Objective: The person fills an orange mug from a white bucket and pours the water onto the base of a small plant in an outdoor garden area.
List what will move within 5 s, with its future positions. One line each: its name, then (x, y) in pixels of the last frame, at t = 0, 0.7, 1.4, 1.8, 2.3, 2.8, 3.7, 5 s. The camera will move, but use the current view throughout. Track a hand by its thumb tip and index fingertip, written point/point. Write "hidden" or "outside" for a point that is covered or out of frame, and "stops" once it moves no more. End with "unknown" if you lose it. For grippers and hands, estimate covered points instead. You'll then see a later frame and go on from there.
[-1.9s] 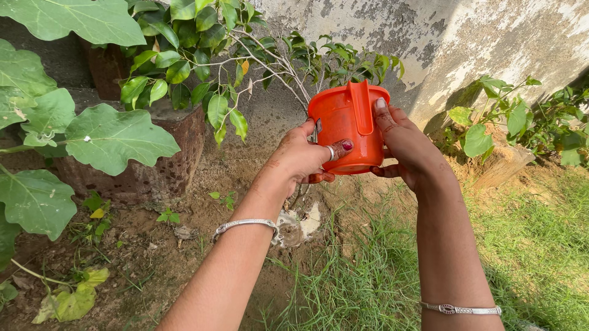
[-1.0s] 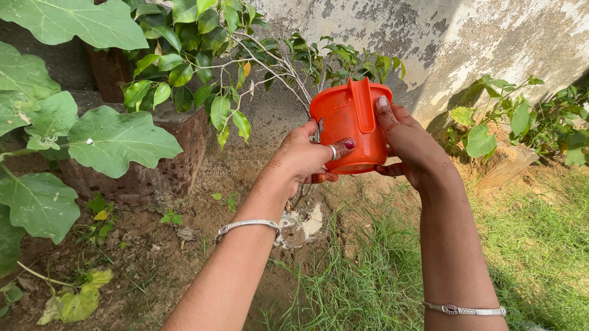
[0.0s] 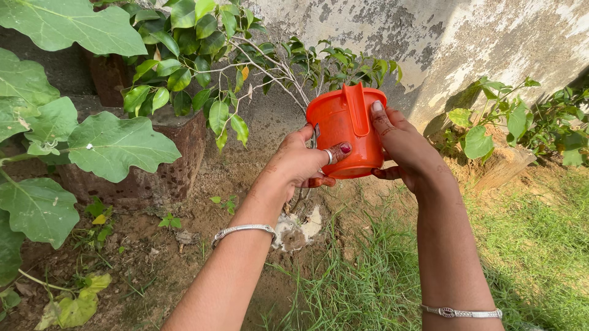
left hand: (344, 151)/(314, 126) (347, 150)/(313, 124) (345, 150)/(311, 125) (346, 149)/(315, 126) (344, 147)/(314, 121) (344, 145)/(313, 122) (349, 142)/(328, 130) (348, 139)/(310, 123)

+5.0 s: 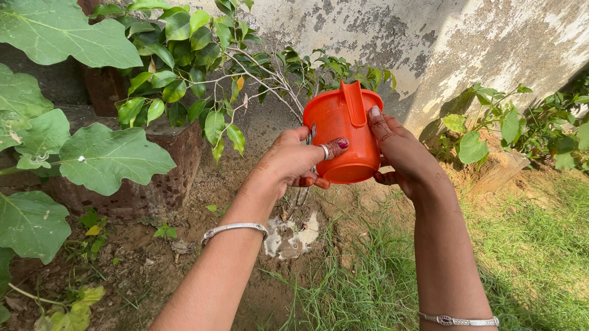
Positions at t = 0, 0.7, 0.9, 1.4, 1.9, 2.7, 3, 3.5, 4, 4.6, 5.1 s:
orange plastic mug: (344, 134) (342, 135) (341, 135) (340, 134) (341, 133) (337, 131) (334, 128) (333, 129) (334, 131) (334, 122) (370, 106)
left hand: (341, 145)/(305, 130) (341, 139)/(321, 139) (340, 138)/(319, 139) (339, 138)/(319, 138) (340, 134)/(323, 142) (335, 123)/(316, 148) (334, 116)/(314, 139) (332, 115)/(311, 130) (335, 115)/(312, 140) (333, 145)/(297, 106) (359, 128)/(332, 78)
right hand: (375, 111)/(366, 124) (371, 111)/(363, 124) (372, 111)/(362, 127) (372, 110)/(361, 127) (373, 109)/(360, 131) (371, 108)/(358, 141) (368, 111)/(356, 146) (367, 114)/(352, 146) (369, 114)/(353, 150) (364, 116)/(360, 111) (382, 107)/(416, 69)

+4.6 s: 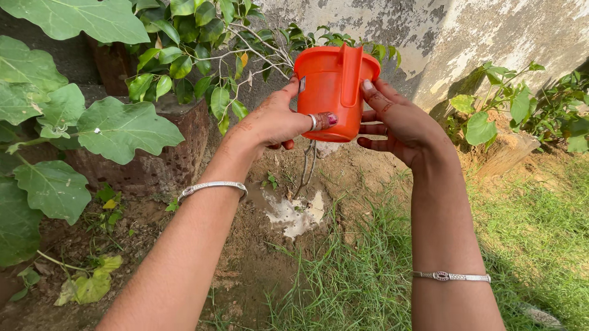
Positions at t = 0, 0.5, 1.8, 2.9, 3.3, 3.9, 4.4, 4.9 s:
orange plastic mug: (335, 94) (372, 75) hidden hidden hidden hidden hidden hidden
left hand: (333, 117)/(298, 78) (361, 99)/(333, 47) outside unknown
right hand: (366, 87)/(363, 82) (384, 75)/(422, 32) unknown

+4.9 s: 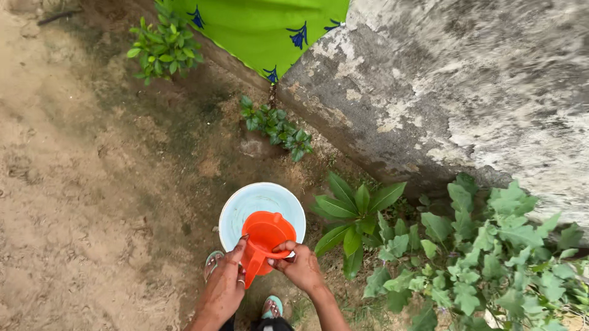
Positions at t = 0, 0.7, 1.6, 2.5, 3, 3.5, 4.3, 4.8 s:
orange plastic mug: (267, 239) (264, 207) (265, 204) (369, 187) outside outside outside outside
left hand: (242, 274)/(242, 235) (256, 224)/(256, 203) (253, 222)/(252, 213) (341, 202)/(358, 177) outside/(554, 307) outside outside outside
right hand: (271, 259)/(275, 248) (262, 217)/(271, 218) (262, 219)/(271, 217) (351, 209)/(364, 204) outside outside outside outside

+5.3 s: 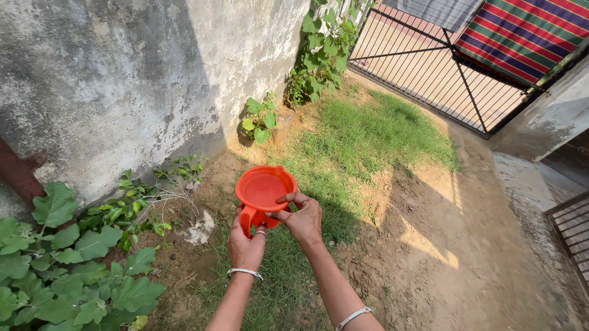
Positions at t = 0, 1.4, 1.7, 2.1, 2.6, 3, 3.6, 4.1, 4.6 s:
orange plastic mug: (264, 195) (223, 150) (217, 146) (214, 143) (207, 139) stops
left hand: (262, 225)/(238, 205) (224, 169)/(207, 163) (219, 164)/(202, 159) (214, 160)/(198, 155) (209, 157)/(194, 151) (208, 155)/(192, 150) (206, 153)/(192, 148) (205, 152)/(190, 146) (205, 154)/(194, 149)
right hand: (270, 213)/(279, 202) (233, 157)/(234, 149) (227, 153)/(227, 144) (222, 150)/(222, 141) (216, 146)/(217, 136) (214, 143)/(215, 135) stops

